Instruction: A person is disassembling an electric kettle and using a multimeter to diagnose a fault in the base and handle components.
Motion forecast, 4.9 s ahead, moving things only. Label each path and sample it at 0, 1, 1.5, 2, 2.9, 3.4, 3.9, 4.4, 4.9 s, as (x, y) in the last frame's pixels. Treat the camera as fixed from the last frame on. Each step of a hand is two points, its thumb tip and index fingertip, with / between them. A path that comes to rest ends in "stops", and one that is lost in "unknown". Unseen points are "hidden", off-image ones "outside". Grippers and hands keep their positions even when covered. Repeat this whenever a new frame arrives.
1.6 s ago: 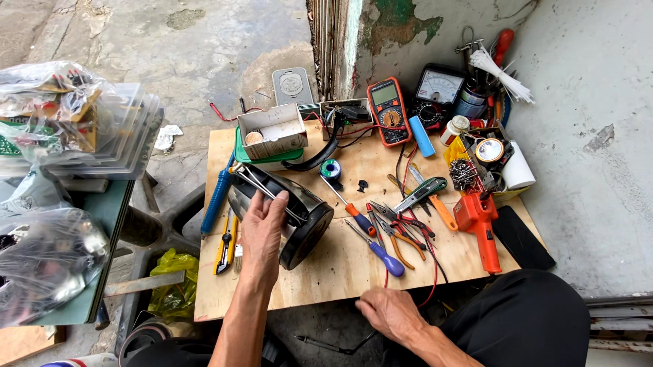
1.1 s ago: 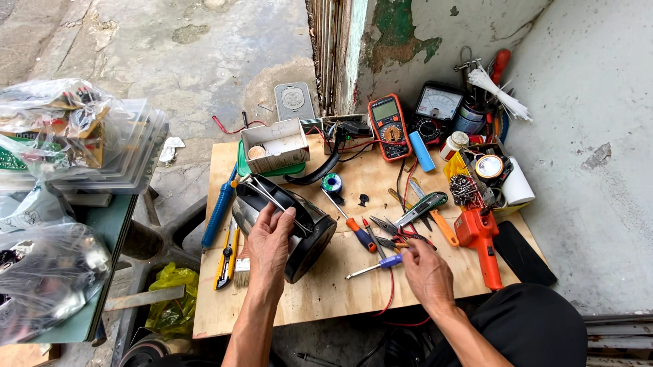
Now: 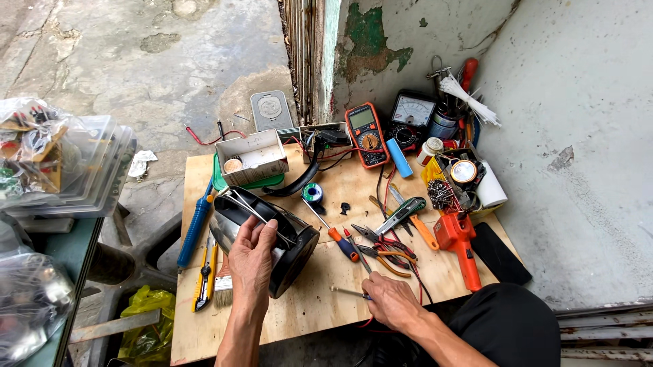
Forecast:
purple-handled screwdriver: (357, 295) (374, 203) stops
red multimeter probe: (357, 251) (357, 251) (357, 251) (357, 251) (385, 283) (405, 366) (382, 323) (330, 324) (255, 302)
black multimeter probe: hidden hidden hidden hidden (379, 310) (367, 307) (354, 304) (331, 287) (344, 237)
left hand: (272, 222)/(261, 212) (274, 221)/(260, 212) (280, 223)/(251, 209) (422, 272)/(418, 250) (356, 188)/(374, 180) (362, 160)/(381, 159) outside/(425, 365) (347, 314)/(359, 327) (269, 290)/(258, 274)
right hand: (373, 301)/(370, 294) (424, 293)/(419, 285) (416, 238)/(409, 242) (406, 197)/(398, 193) (381, 278)/(363, 288) (389, 326)/(376, 347) (422, 250)/(402, 254) (389, 327)/(380, 334) (338, 242)/(334, 224)

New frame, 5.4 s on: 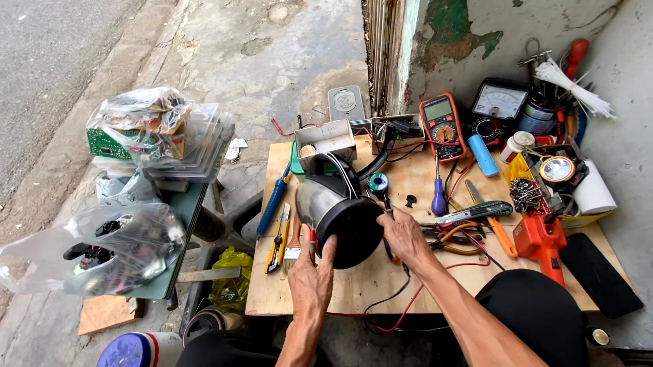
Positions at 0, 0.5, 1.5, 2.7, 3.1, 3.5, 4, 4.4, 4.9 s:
steel electric kettle: (338, 216) (348, 223) (350, 231) stops
red multimeter probe: (312, 247) (309, 230) (300, 239) (305, 238) stops
black multimeter probe: (389, 212) (395, 195) (457, 177) (402, 235) (403, 236) (404, 237) stops
left hand: (332, 238)/(304, 224) (322, 222)/(319, 238) (306, 228)/(325, 201) (325, 233)/(332, 229) stops
right hand: (382, 218)/(376, 203) (376, 191)/(388, 192) (463, 144)/(439, 136) (375, 230)/(380, 230) (375, 232)/(380, 231) (375, 232)/(381, 231) (374, 236)/(379, 235) stops

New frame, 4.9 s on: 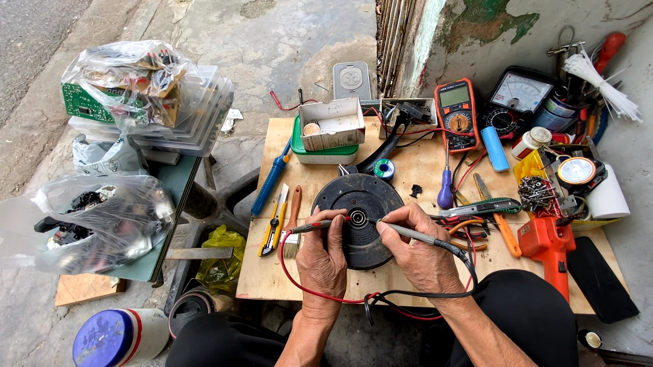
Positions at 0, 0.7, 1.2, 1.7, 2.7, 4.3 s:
right hand: (380, 227)/(386, 226) (380, 226)/(387, 225) (380, 225)/(386, 227) (381, 224)/(385, 227) (382, 224)/(387, 227) (387, 212)/(386, 210)

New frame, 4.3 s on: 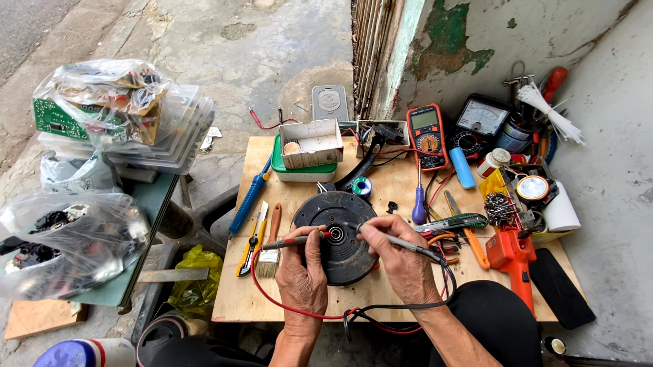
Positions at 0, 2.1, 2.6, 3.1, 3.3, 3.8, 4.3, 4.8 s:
red multimeter probe: (294, 241) hidden hidden (329, 268) (311, 249) (288, 243) stops
black multimeter probe: (396, 241) (391, 239) (391, 239) (391, 239) (386, 234) (387, 209) (361, 243) (362, 244)
right hand: (365, 229)/(364, 227) (470, 149)/(476, 153) (466, 146)/(465, 156) (428, 162)/(439, 175) (375, 208)/(386, 219) (383, 216)/(379, 200) (348, 245)/(343, 234) (349, 245)/(346, 233)

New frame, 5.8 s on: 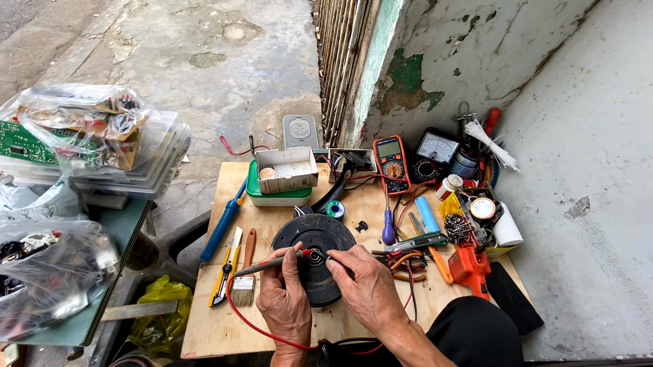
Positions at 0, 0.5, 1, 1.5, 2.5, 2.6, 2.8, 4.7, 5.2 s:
black multimeter probe: (339, 265) (339, 265) (341, 263) (340, 265) (339, 265) (340, 264) (340, 264) (405, 229) (405, 229)
right hand: (331, 264)/(327, 252) (330, 264)/(326, 252) (333, 261)/(329, 251) (331, 263)/(327, 252) (330, 263)/(327, 251) (330, 262)/(328, 251) (330, 261)/(327, 250) (448, 165)/(445, 168) (446, 158)/(444, 163)

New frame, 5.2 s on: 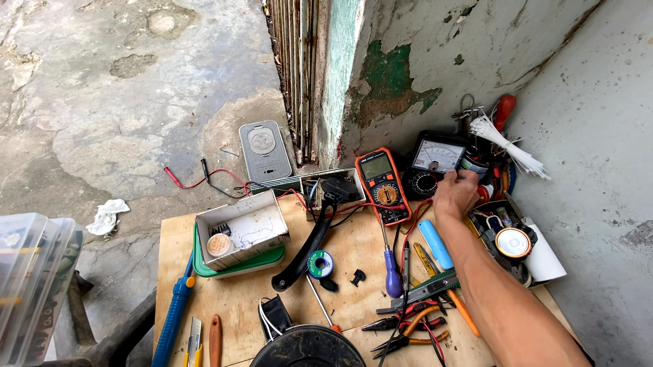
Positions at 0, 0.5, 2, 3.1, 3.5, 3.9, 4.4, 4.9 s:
red multimeter probe: hidden outside outside outside outside outside outside (337, 346)
black multimeter probe: (406, 267) (403, 262) outside outside outside outside (368, 323) (455, 190)
right hand: (447, 173)/(444, 177) (410, 282)/(415, 291) outside outside outside outside (379, 323)/(355, 319) (446, 189)/(461, 186)

